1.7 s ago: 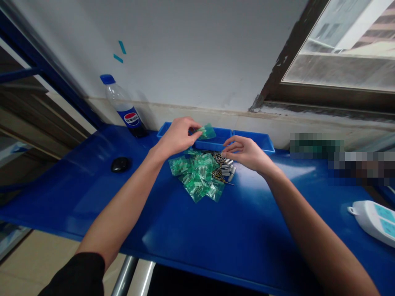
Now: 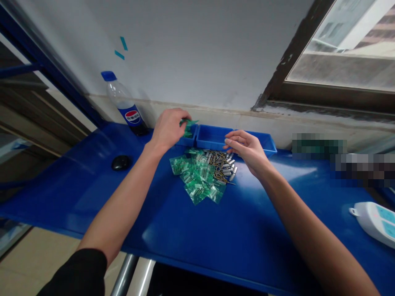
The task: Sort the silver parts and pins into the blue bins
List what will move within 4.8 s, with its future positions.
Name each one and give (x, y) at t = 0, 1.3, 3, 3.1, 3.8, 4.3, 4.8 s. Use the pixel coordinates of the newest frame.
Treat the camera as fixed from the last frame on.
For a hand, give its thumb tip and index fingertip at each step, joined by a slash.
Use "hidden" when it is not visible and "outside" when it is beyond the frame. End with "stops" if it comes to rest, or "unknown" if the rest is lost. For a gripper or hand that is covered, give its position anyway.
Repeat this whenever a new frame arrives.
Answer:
green plastic packet: hidden hidden hidden hidden (205, 156) (200, 130) (189, 132)
left hand: (186, 126)/(192, 124) (189, 136)/(193, 137) unknown
right hand: (224, 141)/(226, 139) (215, 153)/(213, 152) (210, 149)/(209, 150) (208, 152)/(208, 151) (207, 161)/(207, 154) (212, 149)/(213, 146) (209, 168)/(214, 167)

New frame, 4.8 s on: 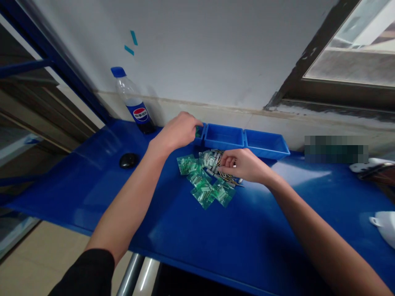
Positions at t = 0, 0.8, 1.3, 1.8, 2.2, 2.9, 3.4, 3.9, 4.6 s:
green plastic packet: (224, 193) (230, 162) (215, 132) hidden hidden hidden hidden hidden hidden
green plastic packet: (204, 194) (204, 194) (204, 194) (204, 194) (205, 196) (219, 150) (193, 130) hidden hidden
green plastic packet: (210, 160) (210, 160) (210, 160) (210, 160) (210, 160) (210, 159) (210, 159) (210, 161) (216, 147)
left hand: (198, 132)/(207, 131) (217, 152)/(220, 152) (209, 132)/(212, 131) unknown
right hand: (218, 169)/(223, 168) (221, 170)/(225, 166) (222, 151)/(220, 154) (221, 157)/(220, 158) (202, 200)/(209, 181) (221, 153)/(223, 150) (217, 161)/(213, 153) (214, 164)/(207, 161) (224, 145)/(224, 143)

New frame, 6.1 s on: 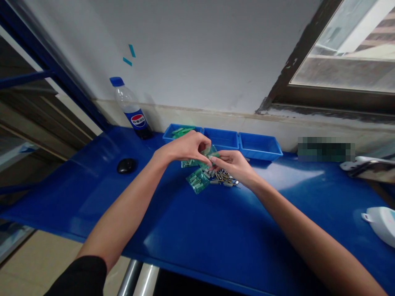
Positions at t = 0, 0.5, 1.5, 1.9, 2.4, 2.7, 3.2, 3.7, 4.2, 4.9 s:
green plastic packet: (210, 154) (192, 131) hidden hidden hidden hidden hidden hidden hidden hidden
green plastic packet: (188, 163) (188, 163) (194, 160) (197, 156) (207, 152) (213, 150) (189, 129) (191, 135) hidden hidden
green plastic packet: (198, 181) (198, 181) (198, 181) (198, 181) (198, 181) (198, 181) (198, 181) (198, 181) (199, 181) (213, 152)
left hand: (210, 163)/(201, 156) (192, 129)/(193, 126) (191, 169)/(195, 158) (189, 160)/(197, 157) (208, 149)/(214, 144) (213, 149)/(218, 143) (189, 129)/(189, 125) (187, 137)/(190, 137) (196, 177)/(202, 166) (209, 153)/(209, 150)
right hand: (210, 159)/(208, 162) (214, 152)/(213, 152) (215, 150)/(213, 153) (215, 150)/(214, 153) (212, 156)/(213, 152) (212, 157)/(214, 158) (215, 152)/(216, 154) (216, 152)/(216, 155) (216, 154)/(216, 157) (212, 158)/(214, 160)

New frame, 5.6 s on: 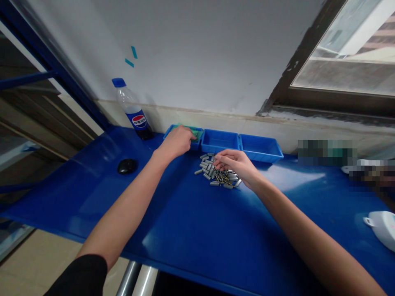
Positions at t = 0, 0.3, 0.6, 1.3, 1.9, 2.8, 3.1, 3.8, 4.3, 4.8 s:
small silver cylinder: hidden hidden hidden hidden (211, 154) (228, 144) (228, 146) hidden hidden hidden
small silver cylinder: hidden hidden hidden hidden hidden hidden hidden hidden (223, 156) (228, 145)
left hand: (189, 141)/(197, 142) (192, 138)/(201, 139) (191, 142)/(199, 141) (200, 158)/(206, 158) (206, 156)/(212, 155) (204, 159)/(209, 160) (206, 157)/(207, 159) (205, 158)/(208, 157) (221, 155)/(223, 155) (217, 158)/(220, 158)
right hand: (215, 156)/(215, 160) (218, 154)/(218, 157) (218, 154)/(218, 158) (226, 163)/(224, 165) (224, 163)/(222, 163) (230, 149)/(228, 143) (229, 149)/(228, 147) (228, 151)/(227, 150) (226, 154)/(226, 151) (230, 147)/(231, 144)

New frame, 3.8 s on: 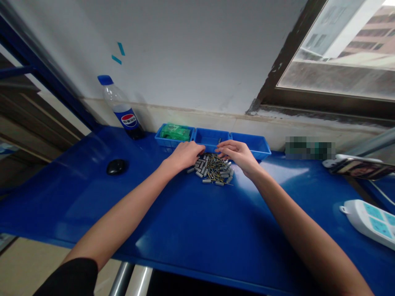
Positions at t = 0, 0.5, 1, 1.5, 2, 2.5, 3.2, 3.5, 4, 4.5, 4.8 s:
small silver cylinder: hidden (214, 154) (219, 143) (219, 144) hidden hidden hidden hidden hidden hidden hidden
small silver cylinder: hidden hidden hidden hidden hidden (216, 150) (211, 140) hidden hidden hidden hidden
small silver cylinder: hidden hidden hidden hidden hidden hidden hidden hidden (204, 151) (212, 154) (217, 144)
left hand: (197, 157)/(200, 155) (212, 154)/(214, 153) (208, 156)/(212, 156) (196, 155)/(201, 156) (200, 155)/(207, 153) (216, 155)/(218, 147) (197, 162)/(202, 160) (195, 162)/(203, 159) (203, 152)/(209, 149) (210, 155)/(213, 151) (192, 165)/(198, 162)
right hand: (219, 150)/(217, 148) (216, 152)/(217, 149) (221, 145)/(222, 143) (224, 142)/(224, 140) (224, 144)/(222, 143) (217, 147)/(217, 148) (221, 145)/(221, 138) (221, 145)/(220, 141) (218, 148)/(218, 145) (214, 153)/(214, 152) (219, 145)/(218, 142)

